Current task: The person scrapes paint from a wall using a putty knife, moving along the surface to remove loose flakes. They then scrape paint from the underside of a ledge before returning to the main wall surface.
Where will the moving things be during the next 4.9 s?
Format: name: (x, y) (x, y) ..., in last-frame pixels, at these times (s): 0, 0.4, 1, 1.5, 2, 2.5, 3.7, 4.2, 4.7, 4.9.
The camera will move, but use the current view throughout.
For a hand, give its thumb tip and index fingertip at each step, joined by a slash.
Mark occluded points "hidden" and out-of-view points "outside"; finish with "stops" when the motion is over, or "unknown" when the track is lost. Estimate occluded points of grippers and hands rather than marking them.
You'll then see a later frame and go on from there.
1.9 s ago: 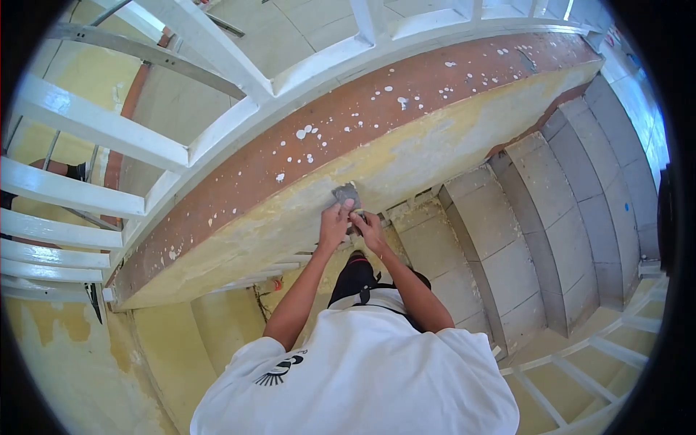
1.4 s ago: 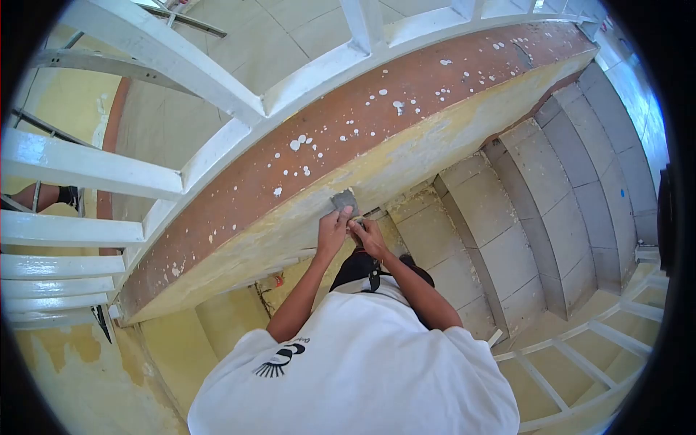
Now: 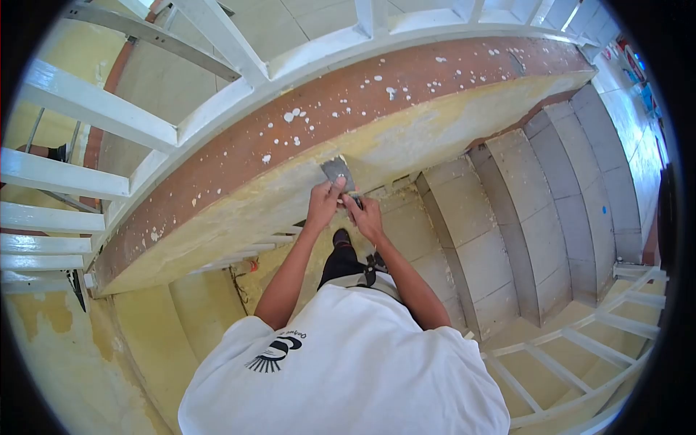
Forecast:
putty knife with black handle: (346, 188) (352, 193) (359, 187) (361, 189) (366, 187) (409, 167) (423, 149) (425, 153) stops
left hand: (342, 179)/(346, 195) (347, 183)/(350, 198) (355, 175)/(358, 188) (359, 182)/(363, 192) (365, 179)/(368, 189) (302, 113)/(310, 107) (299, 59)/(307, 49) stops
right hand: (346, 199)/(352, 215) (351, 200)/(357, 218) (357, 193)/(363, 211) (359, 197)/(364, 215) (363, 198)/(366, 213) (411, 170)/(397, 183) (428, 152)/(426, 148) (433, 154)/(423, 152) stops

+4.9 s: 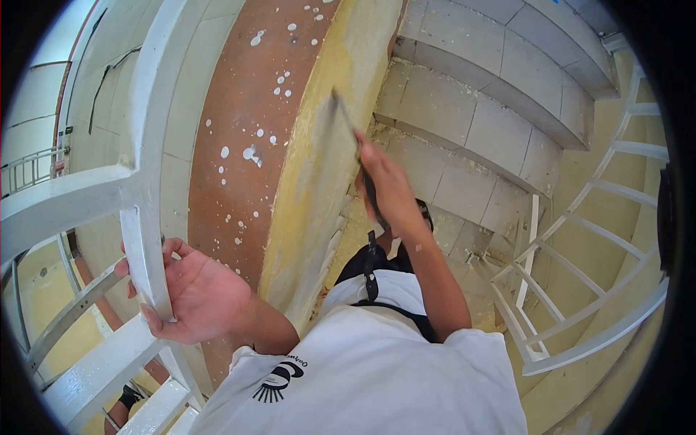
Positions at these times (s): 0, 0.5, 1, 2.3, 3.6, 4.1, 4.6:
putty knife with black handle: (358, 151) (360, 145) (386, 109) (459, 33) outside outside outside
left hand: (144, 315)/(129, 287) (143, 317)/(129, 289) (137, 307)/(133, 292) (113, 332)/(97, 290) (436, 110)/(431, 110) outside outside
right hand: (366, 154)/(353, 146) (369, 143)/(355, 135) (396, 106)/(382, 104) (468, 40)/(467, 31) (416, 6)/outside (425, 2)/outside outside

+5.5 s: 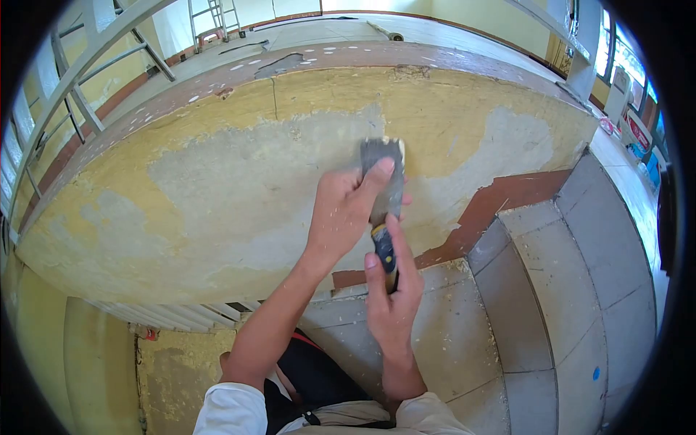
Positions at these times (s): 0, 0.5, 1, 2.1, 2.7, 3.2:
putty knife with black handle: (382, 215) (390, 196) (363, 212) (335, 214) (280, 239) (272, 248)
left hand: (393, 162)/(398, 183) (396, 133)/(404, 158) (365, 146)/(382, 168) (324, 144)/(349, 167) (260, 173)/(294, 197) (241, 232)/(286, 242)
right hand: (376, 255)/(393, 220) (380, 242)/(399, 204) (362, 264)/(382, 221) (329, 270)/(353, 224) (275, 302)/(285, 257) (292, 309)/(290, 275)

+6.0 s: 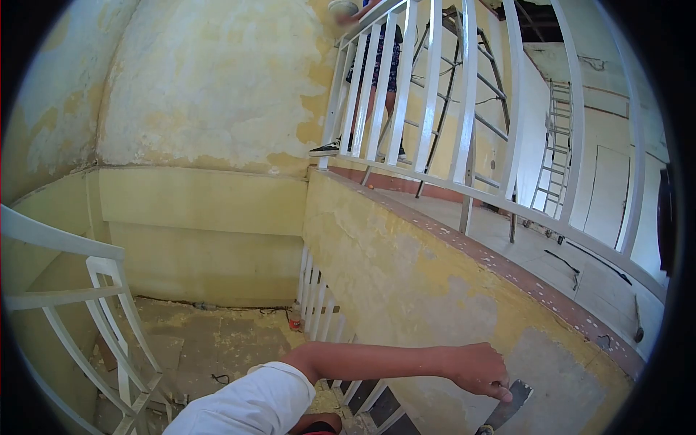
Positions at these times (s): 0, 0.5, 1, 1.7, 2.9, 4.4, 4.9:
putty knife with black handle: (496, 420) (503, 421) (516, 422) (530, 407) (550, 383) (519, 393) (520, 384)
left hand: (504, 397)/(495, 391) (521, 397)/(498, 405) (542, 396)/(532, 414) (556, 377)/(554, 390) (577, 347)/(571, 368) (552, 356)/(545, 376) (545, 349)/(540, 369)
right hand: outside outside outside/(511, 431) (508, 429)/(528, 418) (529, 409)/(545, 395) (504, 413)/(522, 400) (501, 407)/(520, 394)

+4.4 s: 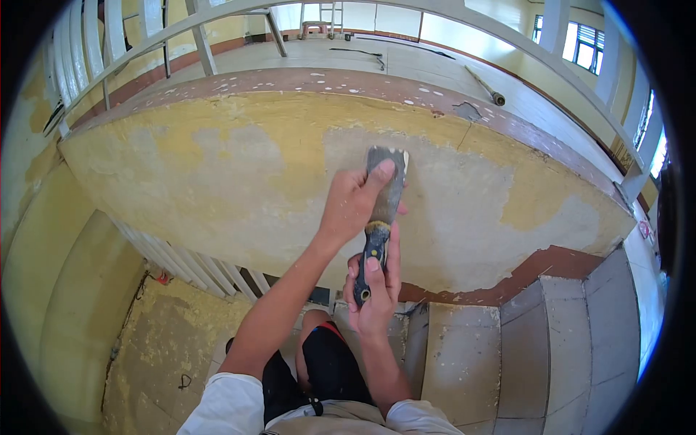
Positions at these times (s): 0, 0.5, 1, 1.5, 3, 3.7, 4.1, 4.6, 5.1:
putty knife with black handle: (378, 221) (369, 210) (355, 227) (338, 267) (322, 227) (318, 238) (317, 237) (319, 240) (317, 229)
left hand: (393, 157)/(401, 181) (374, 152)/(386, 176) (364, 163)/(375, 184) (332, 217)/(348, 234) (319, 179)/(338, 198) (316, 185)/(333, 210) (317, 176)/(334, 199) (319, 193)/(335, 213) (319, 180)/(335, 200)
right hand: (377, 258)/(391, 223) (366, 255)/(381, 219) (354, 257)/(370, 223) (341, 288)/(352, 259) (324, 261)/(340, 230) (317, 271)/(333, 240) (315, 265)/(324, 237) (321, 272)/(335, 240) (315, 263)/(331, 230)

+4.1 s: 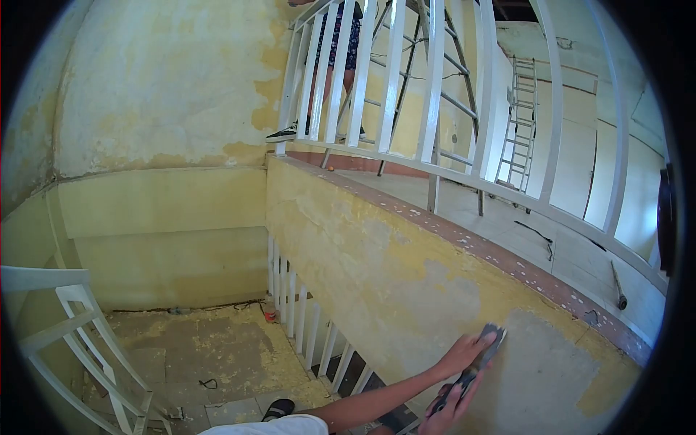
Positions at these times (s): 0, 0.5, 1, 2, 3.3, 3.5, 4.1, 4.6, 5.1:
putty knife with black handle: (472, 369) (469, 372) (474, 364) (485, 362) (487, 368) (483, 368) (483, 360) (480, 360) (476, 354)
left hand: (496, 331)/(492, 351) (490, 343)/(486, 360) (494, 334)/(492, 352) (495, 330)/(498, 351) (496, 332)/(500, 346) (495, 329)/(498, 345) (498, 325)/(498, 342) (498, 322)/(498, 340) (498, 318)/(496, 334)
right hand: (463, 384)/(473, 371) (459, 391)/(475, 377) (462, 383)/(480, 369) (474, 386)/(489, 370) (478, 390)/(491, 376) (475, 388)/(487, 375) (472, 383)/(489, 370) (470, 380)/(485, 368) (466, 375)/(484, 363)

